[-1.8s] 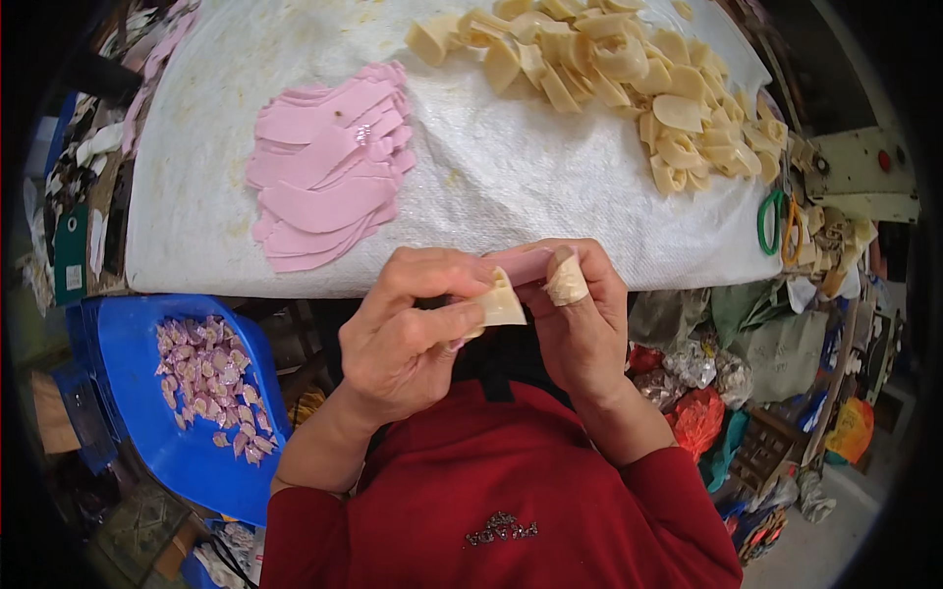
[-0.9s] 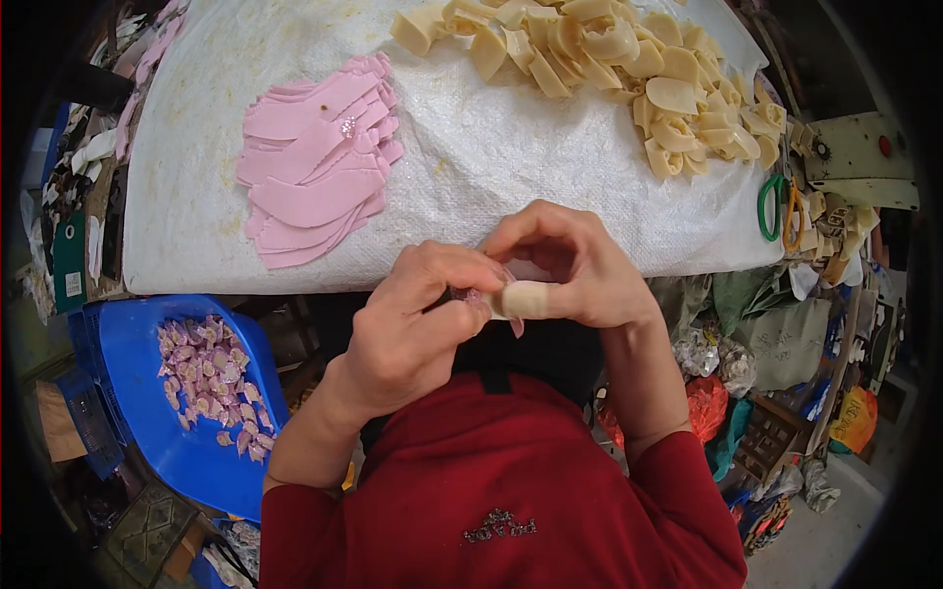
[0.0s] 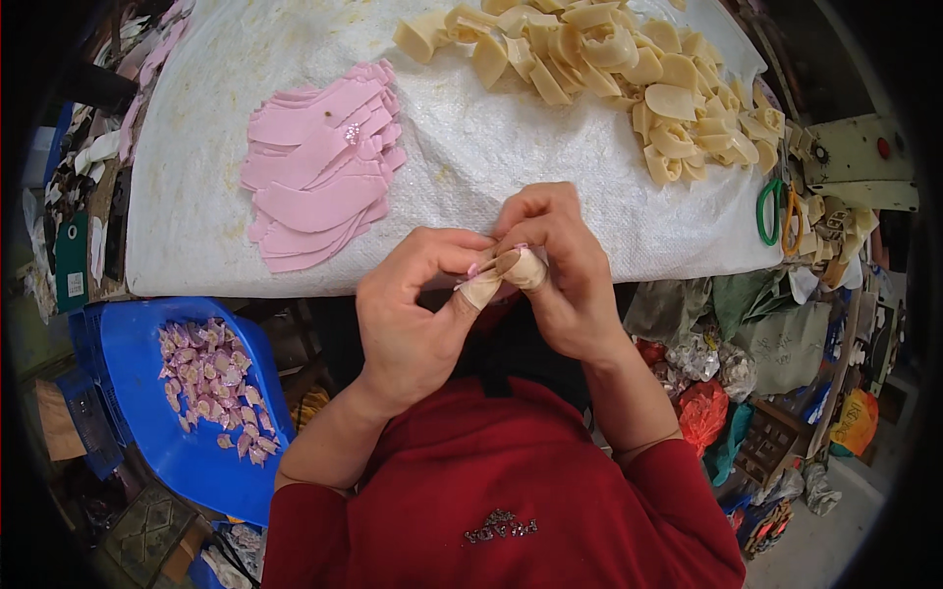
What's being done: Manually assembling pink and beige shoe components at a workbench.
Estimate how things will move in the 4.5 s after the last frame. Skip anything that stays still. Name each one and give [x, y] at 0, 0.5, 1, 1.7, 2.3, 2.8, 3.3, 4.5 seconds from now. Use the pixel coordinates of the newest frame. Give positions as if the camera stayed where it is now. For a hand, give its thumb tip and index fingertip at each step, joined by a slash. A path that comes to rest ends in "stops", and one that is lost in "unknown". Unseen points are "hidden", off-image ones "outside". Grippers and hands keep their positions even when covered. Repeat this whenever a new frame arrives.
pink glitter strip: [495, 280] [485, 269] [461, 265] [454, 240] [441, 243] [495, 257] [503, 245] hidden
beige plastic heel block: [494, 265] [502, 268] [489, 291] [477, 276] [465, 263] [490, 282] [491, 281] hidden
left hand: [494, 273]/[480, 264] [485, 298]/[493, 294] [476, 286]/[475, 211] [445, 266]/[426, 189] [411, 296]/[431, 181] [481, 300]/[481, 236] [507, 298]/[482, 245] [183, 359]/[155, 363]
right hand: [497, 269]/[505, 252] [509, 289]/[496, 237] [473, 323]/[479, 252] [501, 291]/[456, 222] [475, 274]/[496, 197] [527, 230]/[497, 239] [532, 235]/[495, 240] [373, 223]/[337, 202]

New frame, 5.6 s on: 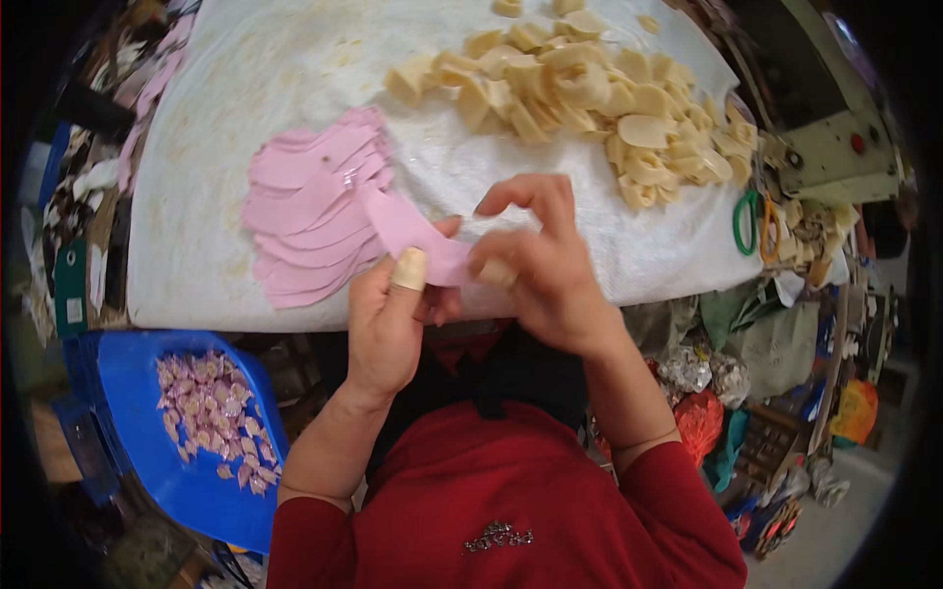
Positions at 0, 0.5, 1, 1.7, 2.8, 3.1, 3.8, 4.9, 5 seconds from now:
pink glitter strip: [413, 239] [428, 235] [427, 250] [428, 269] [461, 266] [454, 291] [450, 293] [458, 306] [486, 294]
beige plastic heel block: hidden hidden [574, 215] [479, 304] [460, 280] [469, 281] [471, 303] [476, 290] [470, 291]
left hand: [411, 247]/[453, 228] [410, 247]/[436, 202] [397, 257]/[443, 229] [418, 287]/[463, 250] [435, 298]/[441, 271] [442, 301]/[444, 272] [473, 312]/[463, 312] [458, 312]/[463, 314] [452, 308]/[451, 315]
right hand: [492, 266]/[486, 245] [590, 184]/[585, 147] [597, 231]/[588, 184] [488, 295]/[498, 283] [483, 306]/[484, 301] [485, 299]/[472, 282] [499, 318]/[474, 301] [501, 294]/[468, 277] [518, 288]/[473, 274]

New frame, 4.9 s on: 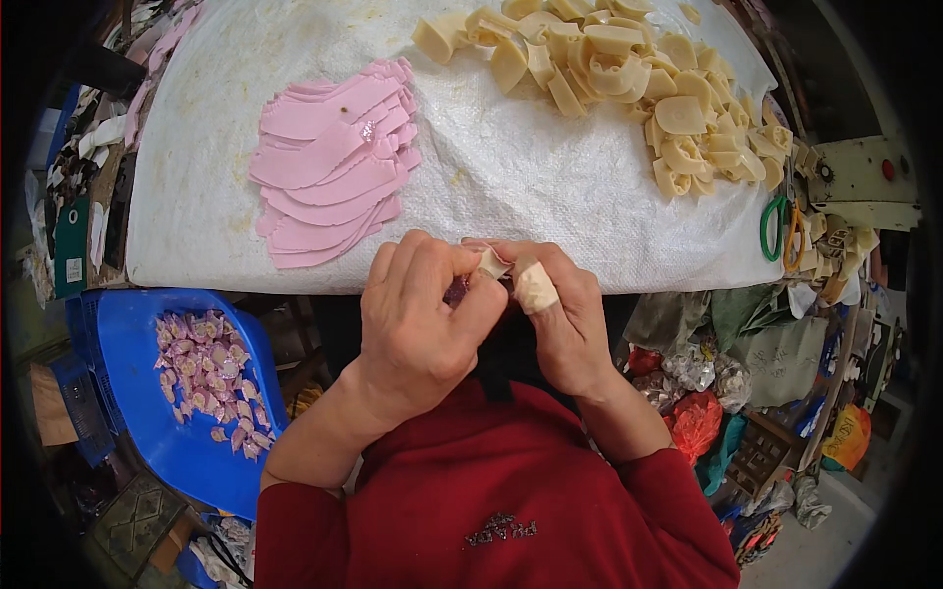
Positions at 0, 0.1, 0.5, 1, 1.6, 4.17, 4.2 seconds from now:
pink glitter strip: [471, 280] [503, 269] [509, 295] [500, 279] [520, 285] [508, 259] [509, 263]
beige plastic heel block: [492, 264] [486, 264] [491, 299] [491, 268] [511, 268] [501, 286] [502, 288]
left hand: [471, 286]/[476, 288] [464, 281]/[464, 289] [483, 296]/[478, 308] [495, 278]/[479, 265] [506, 279]/[489, 271] [492, 308]/[499, 239] [490, 309]/[503, 241]
right hand: [521, 270]/[484, 249] [541, 264]/[490, 246] [504, 296]/[496, 245] [507, 285]/[501, 255] [528, 294]/[529, 260] [531, 248]/[512, 256] [526, 257]/[513, 261]

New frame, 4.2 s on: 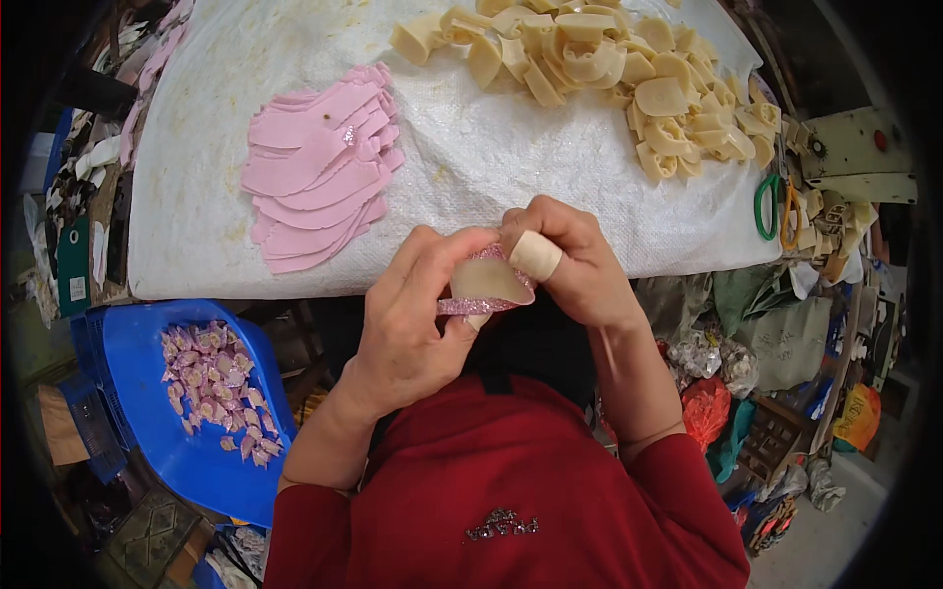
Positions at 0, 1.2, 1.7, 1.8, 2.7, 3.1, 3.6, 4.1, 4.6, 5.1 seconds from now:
pink glitter strip: [494, 255] [432, 239] hidden hidden hidden hidden hidden hidden hidden hidden
beige plastic heel block: [488, 280] [425, 273] hidden hidden hidden hidden hidden hidden hidden hidden
pink glitter strip: [311, 158] [311, 158] [311, 158] [311, 158] [492, 64] [422, 248] [409, 202] [430, 215] [450, 219] [439, 229]
beige plastic heel block: hidden hidden hidden hidden hidden hidden hidden [570, 187] [592, 191] [609, 244]
left hand: [479, 302]/[485, 232] [448, 276]/[402, 245] [183, 373]/[156, 379] [198, 334]/[170, 326] [313, 227]/[289, 180] [389, 224]/[439, 196] [408, 205]/[431, 167] [391, 210]/[437, 180] [414, 209]/[458, 189] [406, 225]/[450, 200]
right hand: [509, 247]/[498, 252] [446, 264]/[436, 231] [371, 166]/[333, 143] [351, 160]/[318, 147] [545, 76]/[528, 77] [486, 244]/[461, 237] [593, 107]/[591, 92] [551, 187]/[569, 157] [610, 201]/[592, 162] [592, 253]/[622, 202]

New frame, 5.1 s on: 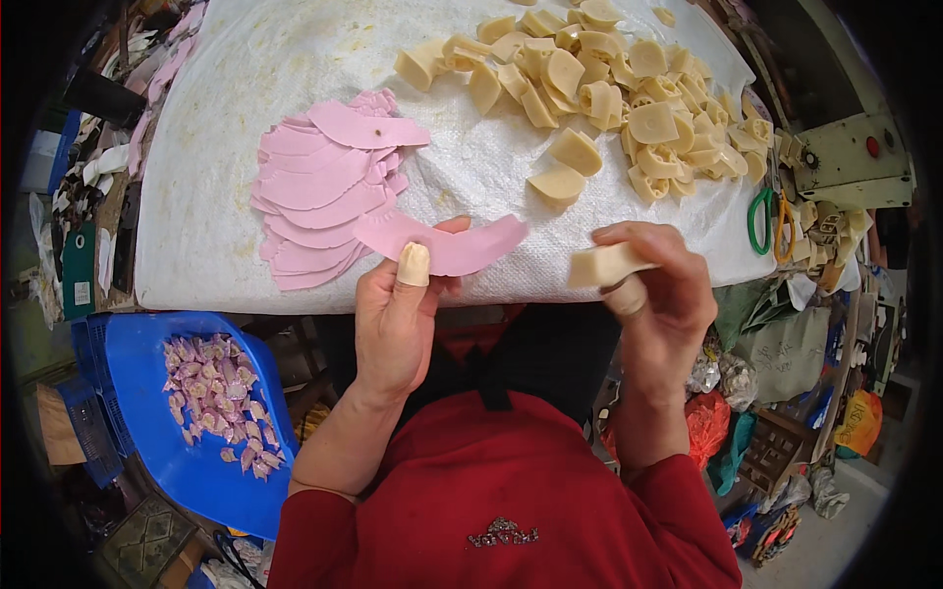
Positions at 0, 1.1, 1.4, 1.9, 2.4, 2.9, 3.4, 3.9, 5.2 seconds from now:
pink glitter strip: [443, 250] [435, 262] [465, 257] [471, 286] [462, 285] [508, 274] [470, 297] [500, 312] [490, 278]
beige plastic heel block: [604, 265] [471, 275] [464, 266] [488, 281] [480, 296] [473, 305] [492, 282] [490, 313] [450, 284]
left hand: [413, 247]/[454, 223] [397, 272]/[424, 244] [434, 282]/[445, 256] [456, 287]/[460, 260] [482, 307]/[467, 304] [469, 313]/[457, 315] [478, 303]/[479, 303] [479, 318]/[463, 321] [436, 299]/[412, 291]
right hand: [588, 274]/[616, 226] [491, 291]/[493, 270] [494, 289]/[486, 268] [503, 297]/[483, 277] [505, 313]/[482, 297] [536, 274]/[514, 253] [525, 284]/[497, 265] [507, 312]/[484, 268] [557, 236]/[530, 243]

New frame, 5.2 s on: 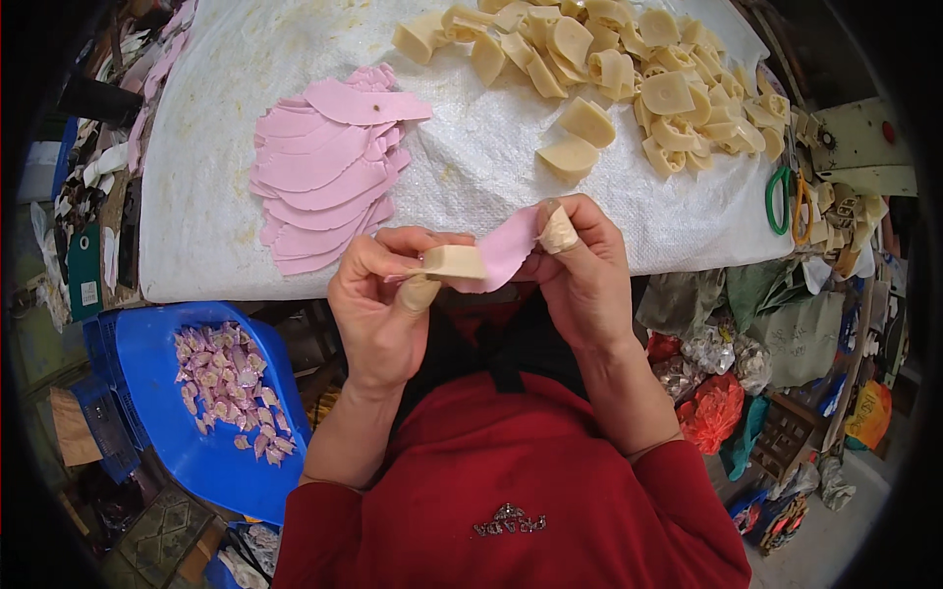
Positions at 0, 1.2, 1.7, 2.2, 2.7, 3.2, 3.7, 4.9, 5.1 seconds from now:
pink glitter strip: [498, 256] [495, 254] [503, 253] [498, 246] [507, 254] [479, 254] [495, 259] [508, 292] [511, 285]
beige plastic heel block: [454, 264] [455, 268] [462, 275] [447, 274] [457, 281] [437, 280] [453, 295] [503, 307] [492, 273]
left hand: [439, 280]/[414, 272] [436, 288]/[411, 279] [447, 292]/[421, 290] [428, 302]/[403, 287] [440, 309]/[417, 292] [419, 313]/[390, 294] [439, 327]/[412, 306] [489, 304]/[483, 317] [483, 294]/[473, 288]
right hand: [568, 210]/[539, 218] [491, 285]/[495, 273] [496, 282]/[502, 272] [488, 309]/[503, 273] [486, 293]/[488, 288] [488, 311]/[522, 278] [525, 271]/[544, 199] [505, 309]/[491, 256] [494, 251]/[483, 209]

